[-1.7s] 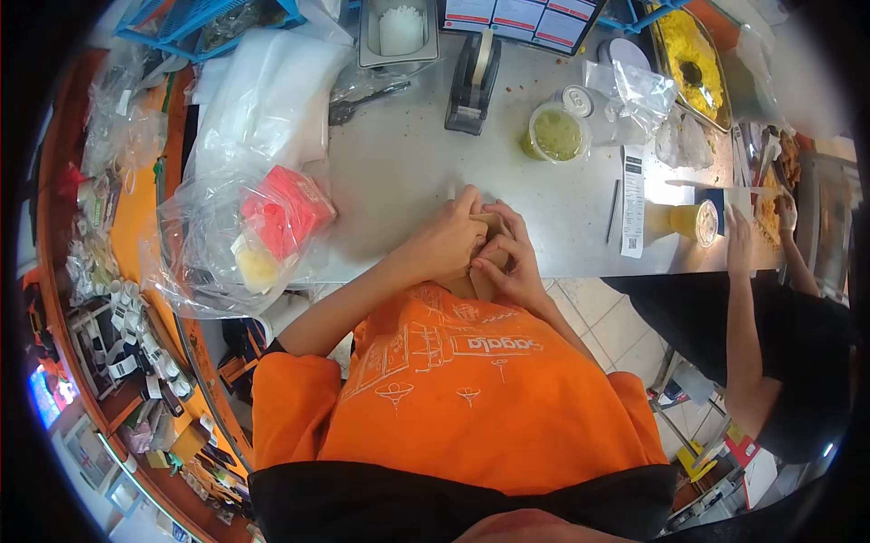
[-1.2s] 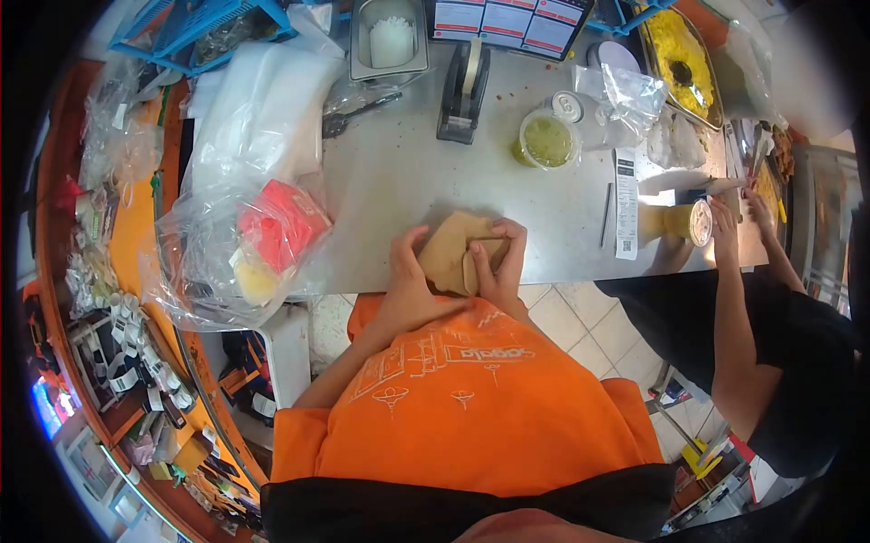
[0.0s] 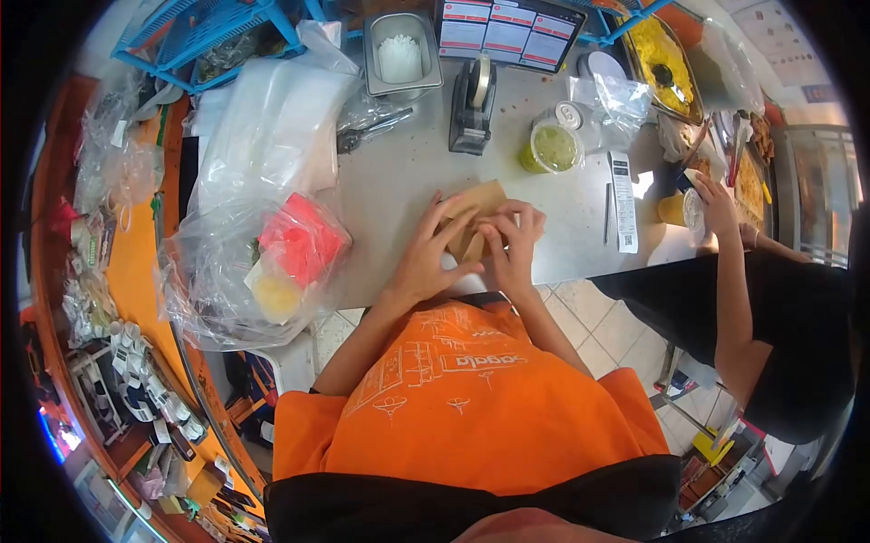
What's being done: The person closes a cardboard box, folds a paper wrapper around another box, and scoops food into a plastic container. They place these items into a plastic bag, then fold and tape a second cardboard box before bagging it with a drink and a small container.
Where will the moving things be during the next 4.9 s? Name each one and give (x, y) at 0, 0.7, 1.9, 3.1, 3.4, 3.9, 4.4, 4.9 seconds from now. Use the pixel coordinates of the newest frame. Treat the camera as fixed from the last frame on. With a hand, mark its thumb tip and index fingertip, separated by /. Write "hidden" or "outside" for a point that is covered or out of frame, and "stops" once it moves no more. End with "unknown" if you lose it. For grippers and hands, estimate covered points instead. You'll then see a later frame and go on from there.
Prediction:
brown cardboard box: (470, 221) (480, 237) (483, 243) (482, 241) (482, 239) (487, 240) (478, 231) (465, 228)
left hand: (475, 269)/(471, 204) (477, 244)/(476, 219) (485, 214)/(481, 213) unknown
right hand: (477, 229)/(482, 221) (492, 217)/(499, 215) (490, 233)/(498, 228) (494, 228)/(495, 225) (493, 229)/(496, 227) (497, 226)/(499, 209) (479, 237)/(487, 215) (482, 208)/(501, 180)

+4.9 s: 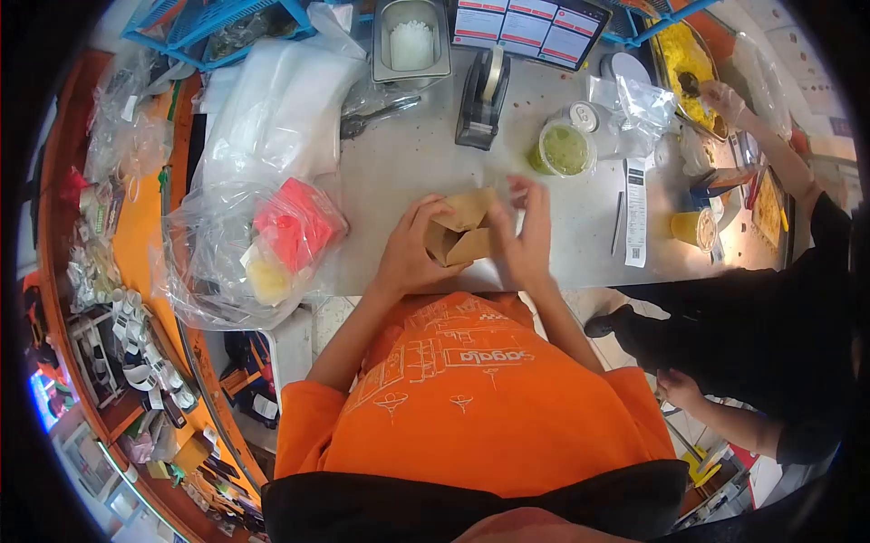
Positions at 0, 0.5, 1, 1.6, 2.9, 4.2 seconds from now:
brown cardboard box: (461, 227) (462, 222) (466, 218) (461, 230) (464, 257) (192, 241)
clear plastic bag: (245, 255) (245, 255) (245, 255) (245, 255) (245, 255) (198, 308)
left hand: (466, 254)/(447, 207) (455, 250)/(452, 195) (454, 256)/(456, 200) (449, 257)/(444, 209) (455, 264)/(465, 223) (183, 317)/(166, 293)
right hand: (480, 207)/(504, 179) (473, 206)/(471, 211) (468, 251)/(476, 255) (473, 138)/(484, 146) (486, 226)/(484, 215) (207, 264)/(177, 181)

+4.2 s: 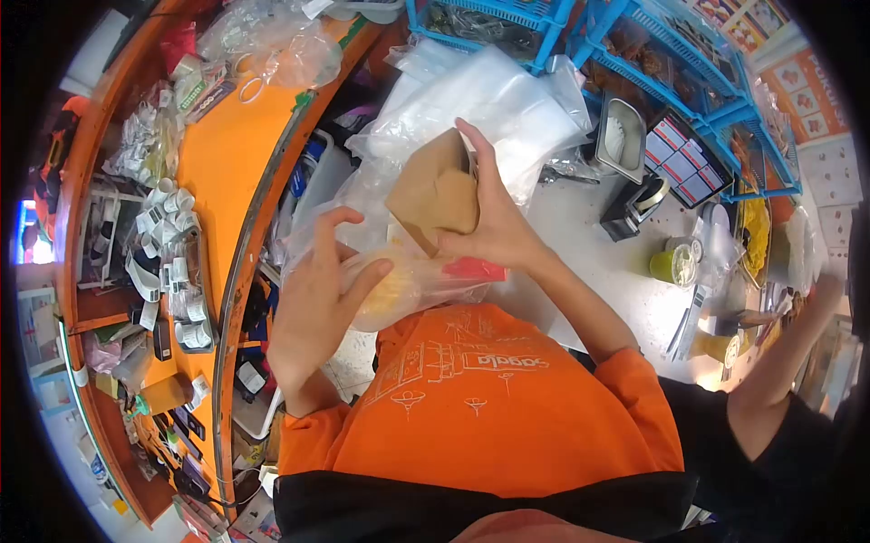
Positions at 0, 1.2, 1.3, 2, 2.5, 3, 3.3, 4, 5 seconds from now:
brown cardboard box: (435, 193) (423, 247) hidden hidden hidden (603, 253) hidden hidden (551, 252)
clear plastic bag: (387, 265) (437, 243) (448, 238) (586, 291) (634, 289) (619, 268) (545, 259) (405, 188) (579, 251)
red food box: (470, 265) (479, 245) (476, 248) (572, 263) (592, 270) (614, 277) hidden hidden (600, 280)
small container of yellow food: (383, 288) (425, 244) (418, 241) (507, 280) (526, 274) (544, 267) (575, 283) hidden (561, 264)
left hand: (381, 266)/(352, 225) (420, 224)/(415, 197) (412, 228)/(413, 193) (539, 273)/(562, 238) (575, 267)/(527, 139) (481, 225)/(480, 204) (496, 249)/(516, 242) (459, 230)/(475, 233) (526, 247)/(520, 86)
right hand: (437, 226)/(460, 125) (504, 288)/(497, 271) (500, 293)/(494, 262) (668, 297)/(683, 293) (728, 306)/(731, 296) (727, 169)/(716, 148) (402, 9)/(403, 9) outside (616, 233)/(622, 227)

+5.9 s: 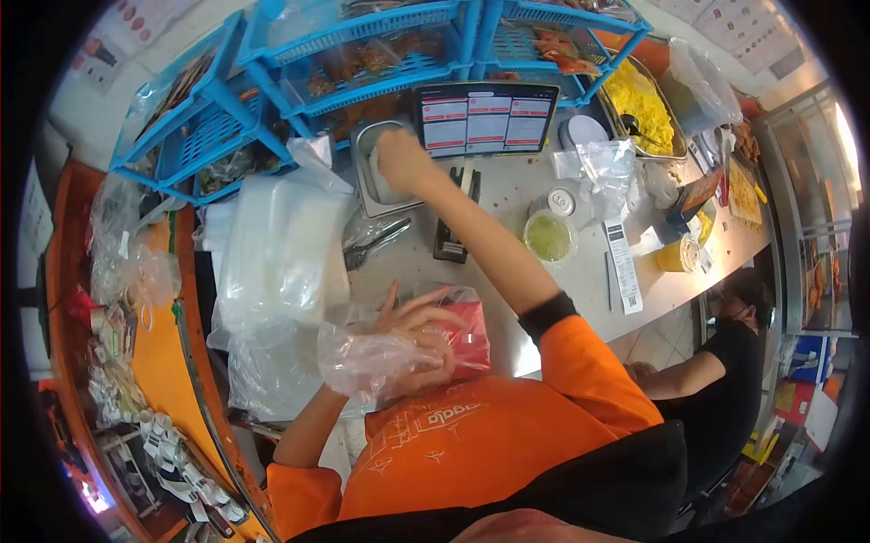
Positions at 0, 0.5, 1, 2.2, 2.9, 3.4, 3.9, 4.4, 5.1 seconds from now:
clear plastic bag: (408, 346) (418, 343) (380, 338) (375, 337) (381, 348) (386, 359) (411, 340) (406, 348) (393, 353)
red food box: (459, 335) (448, 325) (399, 315) (394, 305) (395, 308) (403, 313) (426, 305) (423, 304) (394, 317)
left hand: (439, 379)/(446, 363) (430, 358)/(411, 357) (379, 329)/(360, 351) (378, 322)/(359, 343) (358, 336)/(341, 333) (371, 348)/(371, 343) (341, 345)/(342, 348) (361, 357)/(355, 359) (368, 359)/(362, 367)
right hand: (379, 161)/(376, 162) (437, 142)/(442, 129) (458, 147)/(463, 127) (493, 146)/(494, 153) (368, 354)/(383, 357) (386, 358)/(390, 341) (385, 365)/(392, 325) (391, 363)/(386, 339) (482, 131)/(468, 136)

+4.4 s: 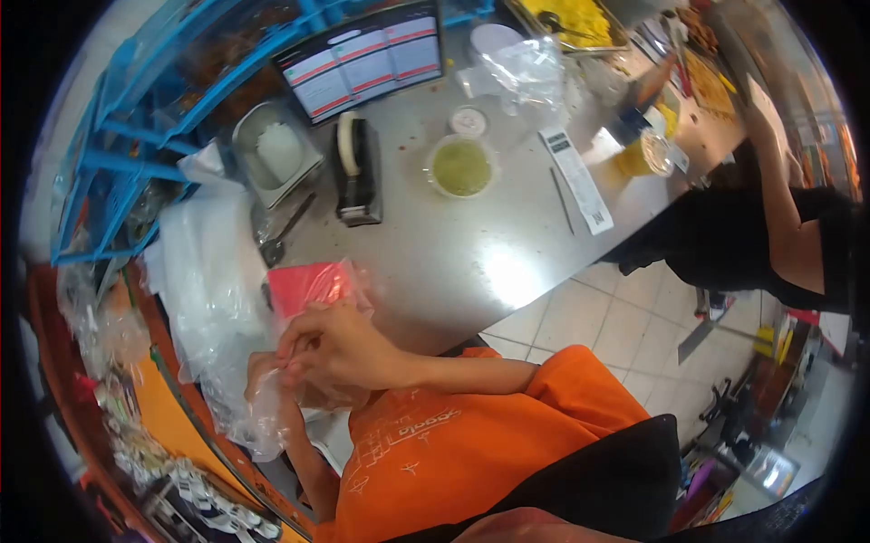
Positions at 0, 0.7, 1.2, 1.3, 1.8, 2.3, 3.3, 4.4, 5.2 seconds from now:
brown cardboard box: hidden (323, 384) (327, 391) (328, 394) (340, 388) (335, 408) (340, 379) (337, 368) (343, 358)
clear plastic bag: (310, 346) (308, 351) (306, 361) (306, 365) (318, 359) (312, 377) (320, 357) (319, 340) (330, 329)
red food box: (313, 293) (295, 313) (289, 325) (283, 331) (295, 321) (285, 338) (299, 312) (292, 297) (313, 275)
small container of yellow food: hidden (311, 353) (313, 362) (309, 366) (319, 354) (308, 371) hidden hidden hidden
printed receipt: (576, 179) (576, 179) (576, 179) (576, 179) (576, 179) (587, 162) (336, 338) (334, 325) (343, 311)
black tape dispenser: (357, 168) (357, 168) (357, 168) (357, 168) (357, 168) (357, 168) (339, 185) (347, 170) (347, 170)
left hand: (286, 361)/(285, 363) (289, 362)/(290, 370) (286, 376)/(291, 380) (287, 386)/(288, 384) (284, 369)/(276, 352) (241, 503)/(201, 506) (352, 410)/(361, 404) (347, 395)/(369, 389) (288, 350)/(301, 339)
right hand: (299, 365)/(288, 342) (366, 74)/(359, 85) (357, 149)/(370, 141) (359, 176)/(366, 180) (379, 235)/(379, 235) (594, 115)/(596, 106) (334, 201)/(337, 199) (351, 211)/(358, 219) (378, 376)/(394, 363)

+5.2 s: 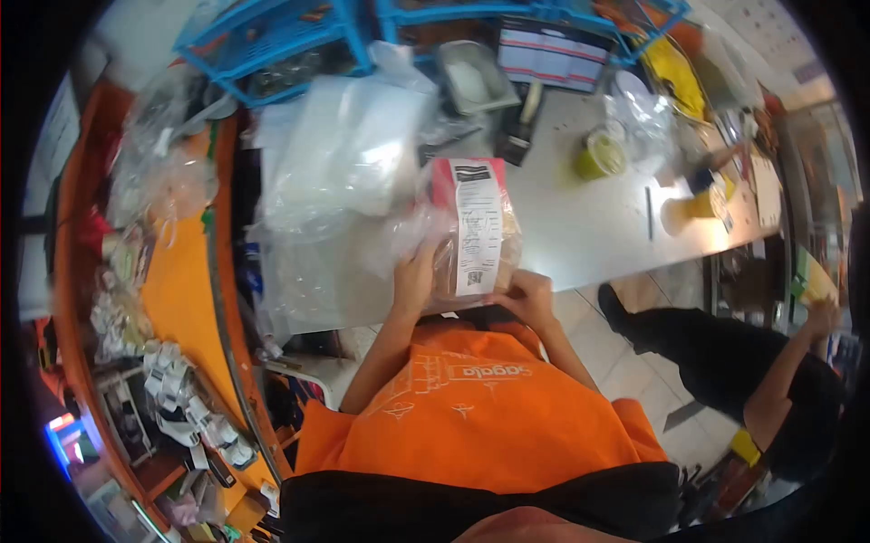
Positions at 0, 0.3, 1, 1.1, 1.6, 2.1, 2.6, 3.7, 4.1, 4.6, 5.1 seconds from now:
brown cardboard box: (472, 261) (281, 301) hidden hidden hidden hidden hidden hidden hidden hidden hidden
clear plastic bag: (465, 233) (268, 285) (143, 299) (144, 296) (144, 296) (144, 296) (144, 296) (144, 296) (144, 296) hidden hidden
red food box: (469, 183) (268, 237) (144, 309) (148, 302) (148, 302) (148, 302) (148, 302) (148, 302) (148, 302) hidden hidden
printed receipt: (476, 227) (238, 313) hidden hidden hidden hidden hidden hidden hidden hidden hidden
printed receipt: hidden hidden (724, 216) (724, 216) (724, 216) (728, 223) (730, 183) (506, 223) (507, 222) (511, 223) (515, 225)
thin pen: (648, 213) (648, 213) (648, 213) (664, 203) (726, 208) (722, 219) (718, 230) (540, 237) (546, 243) (513, 239) (503, 227)
sealed cup of yellow drink: (710, 202) (710, 202) (710, 202) (710, 202) (702, 197) (680, 160) stops
orange and blue katsu meal box: (715, 168) (715, 168) (715, 168) (715, 168) (715, 168) (715, 168) (717, 190) (621, 211) (621, 211) (621, 211) (623, 233)
left hand: (434, 229)/(439, 230) (203, 324)/(203, 307) (144, 283)/(136, 297) (181, 270)/(165, 289) (715, 205)/(730, 175) (724, 232)/(727, 215) (733, 200)/(738, 152) (513, 251)/(500, 213) (515, 250)/(501, 211) (515, 252)/(507, 211) (585, 227)/(583, 201)
right hand: (487, 293)/(506, 285) (513, 284)/(515, 281) (651, 212)/(655, 210) (667, 208)/(670, 207) (733, 202)/(725, 202) (738, 232)/(739, 236) (714, 217)/(717, 215) (516, 235)/(513, 228) (522, 239)/(517, 235) (528, 225)/(536, 228) (654, 243)/(658, 243)

